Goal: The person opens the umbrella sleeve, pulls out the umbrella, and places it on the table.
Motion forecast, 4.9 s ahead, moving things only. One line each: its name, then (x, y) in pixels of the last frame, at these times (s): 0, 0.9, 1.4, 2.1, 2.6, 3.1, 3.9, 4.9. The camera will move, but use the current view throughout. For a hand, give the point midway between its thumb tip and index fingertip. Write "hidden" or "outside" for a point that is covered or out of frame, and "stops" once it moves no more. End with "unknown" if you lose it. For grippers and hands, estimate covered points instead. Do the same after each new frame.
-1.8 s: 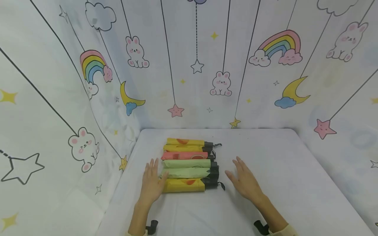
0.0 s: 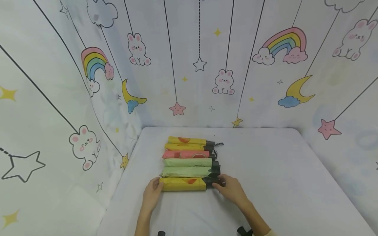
right hand: (217, 182) (216, 182) (215, 180) (217, 178) (220, 177) (223, 178) (226, 177) (230, 178)

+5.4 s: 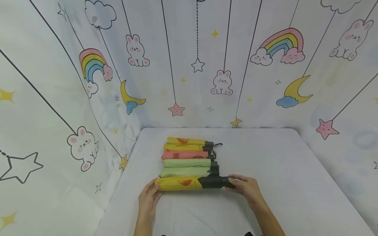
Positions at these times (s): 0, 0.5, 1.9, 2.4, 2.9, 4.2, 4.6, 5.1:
black and yellow folded umbrella: (216, 182) (217, 182) (221, 182) (222, 182) (225, 183) (229, 183) (231, 183) (234, 184)
right hand: (230, 178) (234, 179) (242, 179) (245, 180) (249, 180) (258, 181) (261, 182) (264, 183)

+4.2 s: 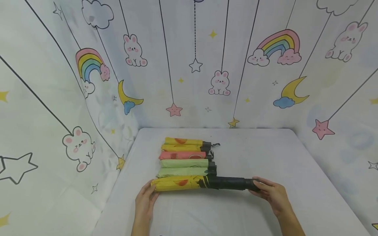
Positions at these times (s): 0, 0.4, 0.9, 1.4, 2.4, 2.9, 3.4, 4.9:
yellow umbrella sleeve: (175, 184) (175, 184) (175, 186) (175, 191) stops
black and yellow folded umbrella: (227, 183) (228, 183) (232, 184) (236, 187) (241, 192) (245, 193) stops
right hand: (255, 181) (258, 182) (261, 183) (265, 185) (271, 191) (275, 193) (277, 193) (284, 187)

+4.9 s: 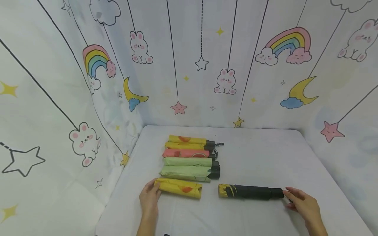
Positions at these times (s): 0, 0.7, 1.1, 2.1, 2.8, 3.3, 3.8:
left hand: (158, 181) (157, 183) (150, 180) (162, 165) (165, 168) (165, 171) (165, 171)
right hand: (289, 190) (277, 183) (264, 175) (227, 168) (221, 175) (220, 178) (219, 180)

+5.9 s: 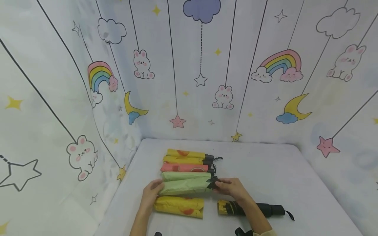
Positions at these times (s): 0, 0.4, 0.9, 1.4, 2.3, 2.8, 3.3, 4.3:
black and green folded umbrella: (213, 184) (213, 183) (215, 182) (215, 181) (216, 182) (217, 182) (219, 181) (221, 182)
right hand: (217, 183) (218, 182) (220, 181) (222, 181) (224, 181) (226, 181) (229, 181) (235, 180)

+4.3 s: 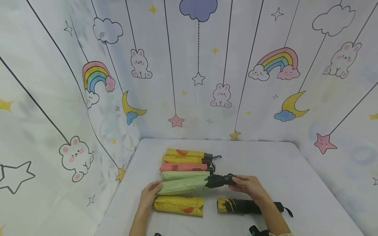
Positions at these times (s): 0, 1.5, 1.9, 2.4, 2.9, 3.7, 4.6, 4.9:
black and green folded umbrella: (220, 180) (225, 181) (227, 181) (229, 182) (232, 182) (236, 184) (241, 186) (243, 187)
right hand: (234, 179) (242, 179) (246, 180) (251, 180) (255, 182) (263, 184) (273, 186) (274, 187)

